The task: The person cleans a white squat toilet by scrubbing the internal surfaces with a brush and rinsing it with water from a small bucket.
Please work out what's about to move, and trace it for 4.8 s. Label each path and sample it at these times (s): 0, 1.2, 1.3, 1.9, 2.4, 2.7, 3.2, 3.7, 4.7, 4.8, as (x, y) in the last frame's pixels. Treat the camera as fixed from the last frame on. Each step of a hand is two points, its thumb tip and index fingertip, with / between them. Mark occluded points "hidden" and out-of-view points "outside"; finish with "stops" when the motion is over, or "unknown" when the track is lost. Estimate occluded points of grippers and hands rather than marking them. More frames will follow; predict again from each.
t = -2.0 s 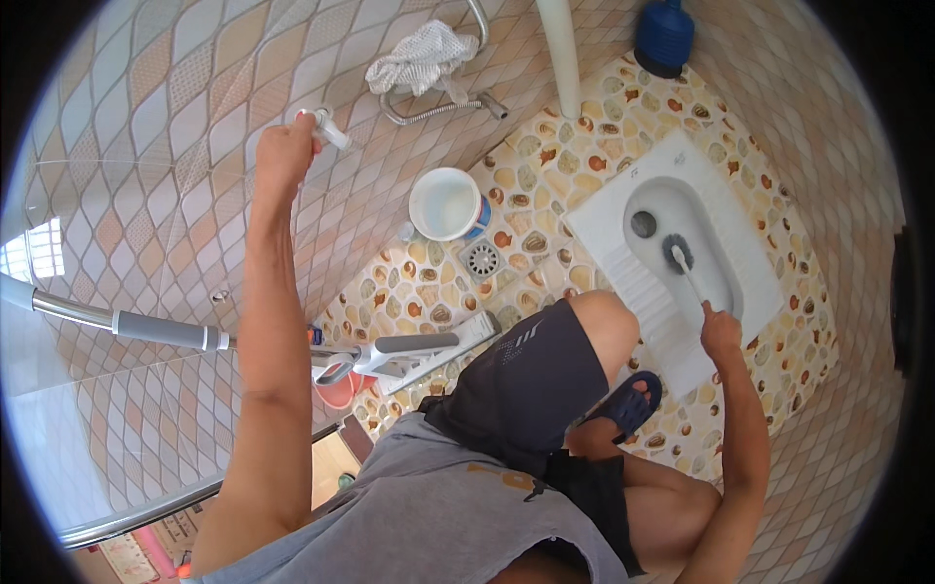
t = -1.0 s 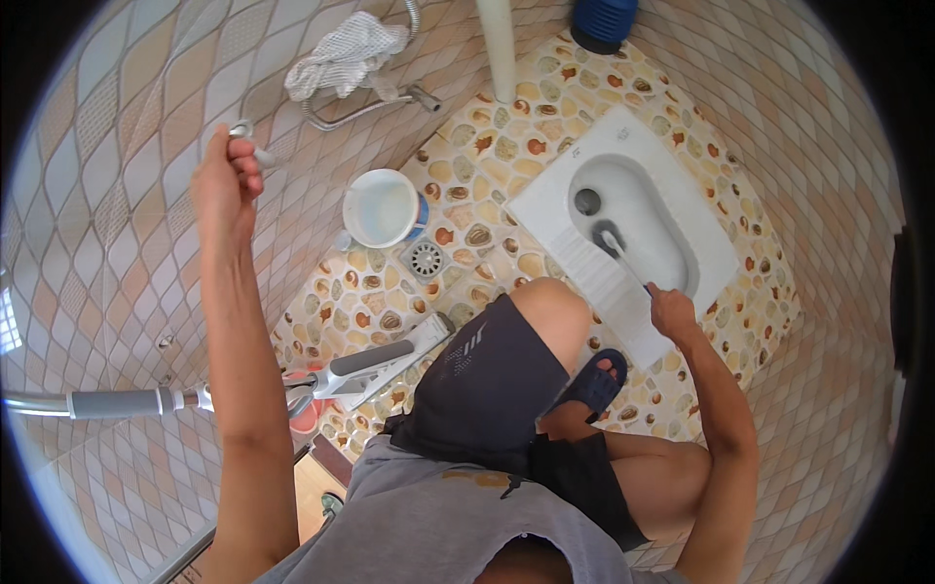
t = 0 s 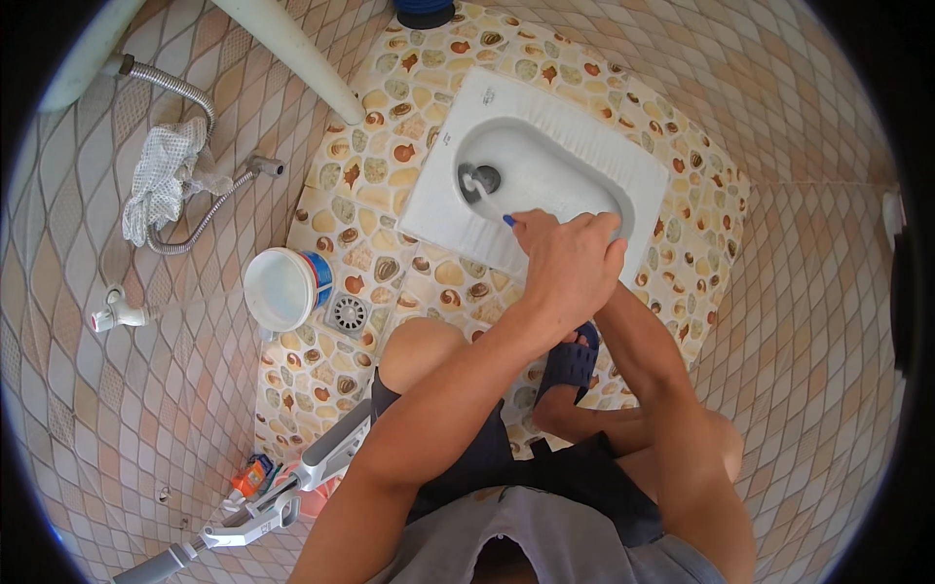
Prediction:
toilet brush with white and blue handle: (489, 201) (546, 193) (561, 179) (510, 205) (502, 204) (491, 216) (515, 212) (512, 223) (597, 239) (607, 244)
left hand: (614, 244)/(606, 224) (610, 257)/(601, 247) (622, 256)/(614, 244) (624, 283)/(615, 276) (627, 265)/(621, 253) (623, 260)/(619, 247) (631, 262)/(627, 254) (625, 273)/(615, 269) (605, 327)/(591, 327) (604, 327)/(590, 327)
right hand: (516, 209)/(510, 202) (591, 221)/(578, 203) (604, 221)/(590, 200) (561, 234)/(542, 222) (536, 226)/(530, 227) (537, 226)/(530, 222) (570, 238)/(560, 225) (582, 240)/(570, 228) (649, 273)/(637, 256) (652, 273)/(640, 256)

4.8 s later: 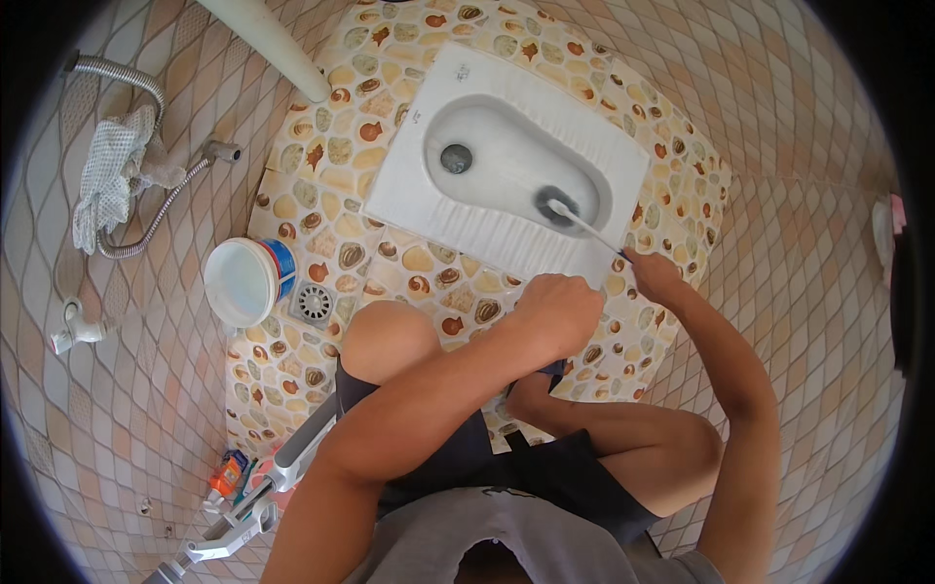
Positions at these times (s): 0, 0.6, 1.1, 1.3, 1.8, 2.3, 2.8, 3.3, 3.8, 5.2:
toilet brush with white and blue handle: (589, 229) (572, 209) (507, 152) (584, 198) (607, 248) (577, 234) (477, 183) (554, 202) (551, 218) (544, 202)
left hand: (588, 320)/(572, 319) (589, 323)/(577, 315) (599, 297)/(585, 299) (601, 295)/(582, 293) (607, 328)/(593, 320) (590, 319)/(581, 311) (627, 254)/(621, 244) (640, 249)/(631, 250) (237, 278)/(219, 261) (256, 299)/(263, 297)
right hand: (635, 262)/(623, 243) (616, 261)/(604, 240) (560, 212)/(554, 187) (617, 249)/(612, 227) (635, 288)/(629, 277) (630, 273)/(618, 262) (511, 210)/(509, 215) (601, 224)/(601, 223) (602, 238)/(601, 234) (590, 224)/(587, 224)

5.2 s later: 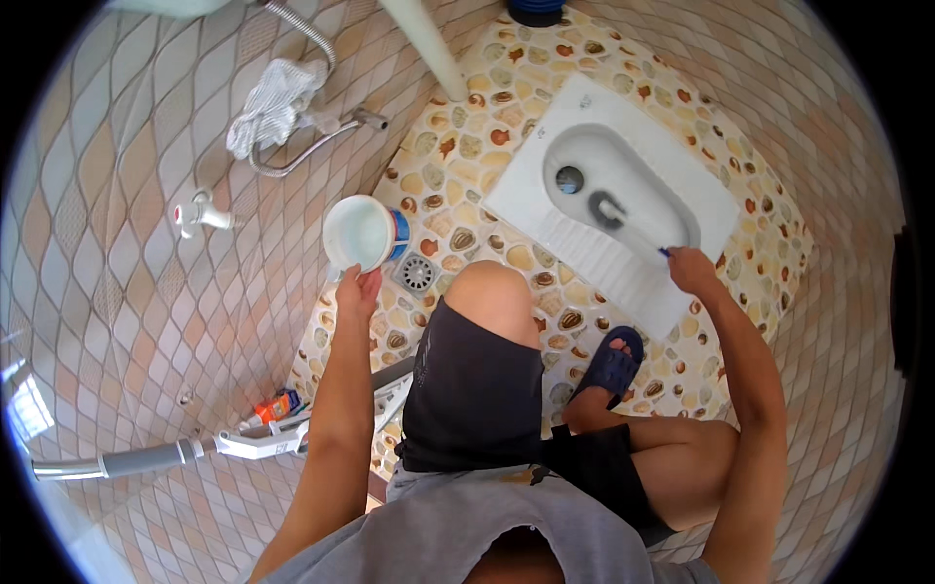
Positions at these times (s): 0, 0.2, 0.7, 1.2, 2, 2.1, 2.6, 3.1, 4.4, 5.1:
toilet brush with white and blue handle: (637, 231) (638, 228) (632, 226) (629, 235) (636, 236) (636, 231) (662, 256) (653, 254) (681, 273) (692, 268)
small white bucket with blue label: (364, 234) (365, 229) (495, 188) (583, 184) (571, 177) (572, 179) (577, 177) (565, 158) (593, 170) (606, 163)
left hand: (360, 255)/(366, 257) (357, 260)/(364, 258) (458, 200)/(448, 199) (564, 186)/(544, 177) (564, 186)/(541, 177) (564, 188)/(542, 178) (560, 181)/(537, 173) (550, 160)/(530, 161) (584, 175)/(561, 168) (587, 160)/(571, 163)
right hand: (674, 259)/(672, 259) (668, 260)/(667, 261) (661, 256)/(661, 261) (653, 263)/(649, 275) (666, 273)/(654, 281) (666, 272)/(653, 279) (688, 282)/(683, 287) (692, 293)/(689, 285) (697, 311)/(697, 311) (701, 310)/(699, 313)

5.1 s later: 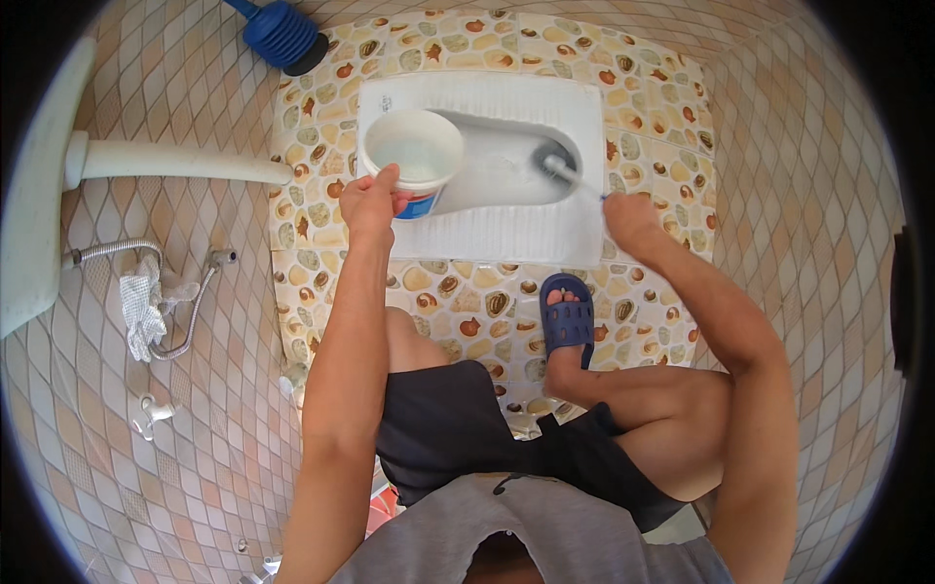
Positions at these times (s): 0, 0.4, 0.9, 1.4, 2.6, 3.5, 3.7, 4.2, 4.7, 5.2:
toilet brush with white and blue handle: (580, 181) (473, 145) (436, 186) (438, 189) (443, 206) (445, 208) (491, 160) (455, 178) (482, 201) (491, 196)
small white bucket with blue label: (413, 158) (345, 185) (346, 196) (338, 203) (331, 218) (328, 213) (333, 212) (332, 212) (361, 203) (383, 194)
left hand: (396, 168)/(388, 180) (331, 191)/(330, 203) (333, 206)/(325, 220) (340, 212)/(324, 223) (330, 229)/(314, 238) (326, 226)/(313, 238) (324, 227)/(311, 241) (329, 221)/(316, 236) (358, 220)/(337, 225) (392, 209)/(366, 208)
right hand: (614, 214)/(617, 218) (515, 166)/(516, 158) (483, 198)/(480, 196) (468, 205)/(466, 200) (479, 211)/(483, 209) (488, 209)/(489, 206) (528, 173)/(530, 171) (504, 173)/(504, 172) (525, 200)/(528, 197) (530, 202)/(532, 204)

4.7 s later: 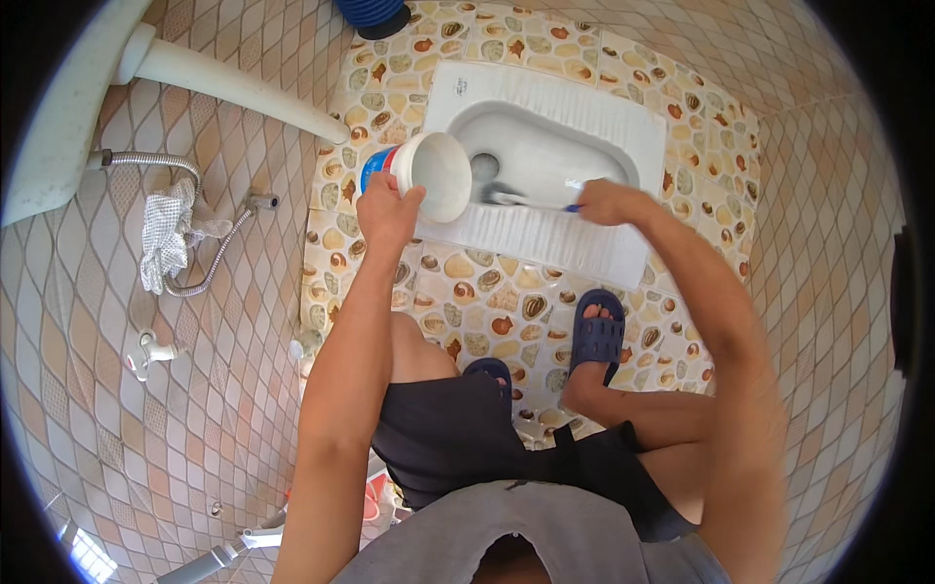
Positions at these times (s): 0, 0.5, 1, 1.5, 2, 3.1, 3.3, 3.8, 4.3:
toilet brush with white and blue handle: (539, 203) (548, 200) (624, 209) (596, 213) (633, 215) (600, 184) (574, 180) (558, 165) (605, 193)
small white bucket with blue label: (424, 177) (451, 172) (490, 165) (476, 152) (511, 157) (458, 127) (430, 142) (405, 154) (399, 152)
left hand: (417, 193)/(394, 194) (456, 190)/(430, 183) (492, 182)/(466, 173) (469, 165)/(442, 168) (529, 175)/(502, 164) (450, 137)/(430, 146) (419, 143)/(402, 156) (393, 166)/(374, 177) (389, 164)/(373, 177)
right hand: (582, 210)/(583, 209) (586, 213)/(585, 216) (657, 225)/(660, 226) (629, 239)/(627, 237) (662, 248)/(664, 250) (637, 220)/(634, 220) (614, 208)/(613, 208) (593, 198)/(592, 197) (646, 221)/(646, 219)

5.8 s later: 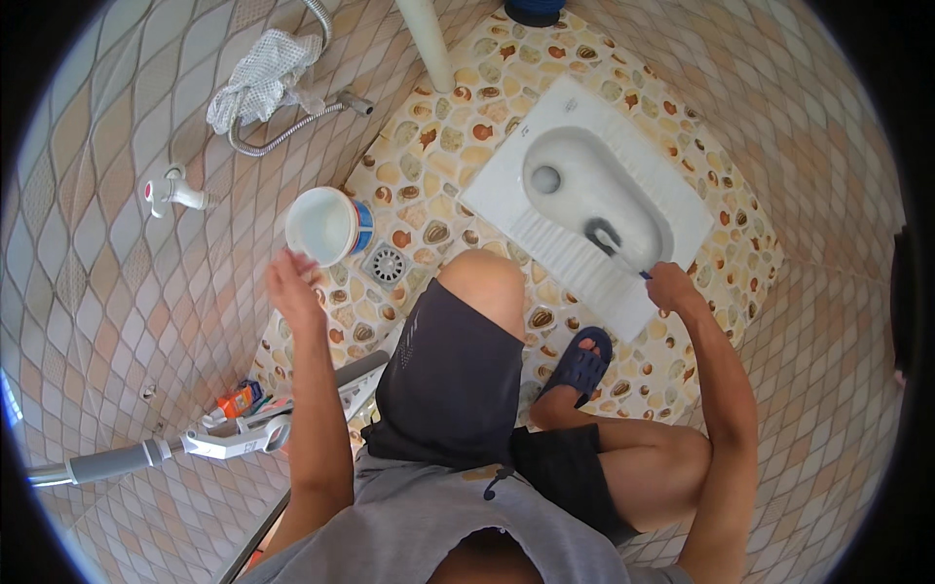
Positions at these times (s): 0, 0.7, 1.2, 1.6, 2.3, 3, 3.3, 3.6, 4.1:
toilet brush with white and blue handle: (625, 257) (635, 232) (640, 242) (616, 246) (626, 204) (585, 180) (615, 199) (638, 229) (625, 156)
white tap handle with red cap: (155, 193) (156, 192) (172, 177) (161, 187) stops
left hand: (260, 243)/(276, 243) (159, 188)/(185, 203) (163, 170)/(188, 184) (487, 242)/(486, 226) (667, 301)/(660, 290) (668, 296)/(664, 279) (661, 282)/(659, 267) (669, 286)/(666, 269) (666, 282)/(667, 263)
right hand: (656, 278)/(658, 277) (661, 259)/(663, 260) (658, 264)/(661, 264) (656, 267)/(656, 267) (640, 249)/(638, 247) (611, 221)/(614, 225) (626, 240)/(628, 238) (665, 270)/(665, 270) (656, 210)/(656, 201)

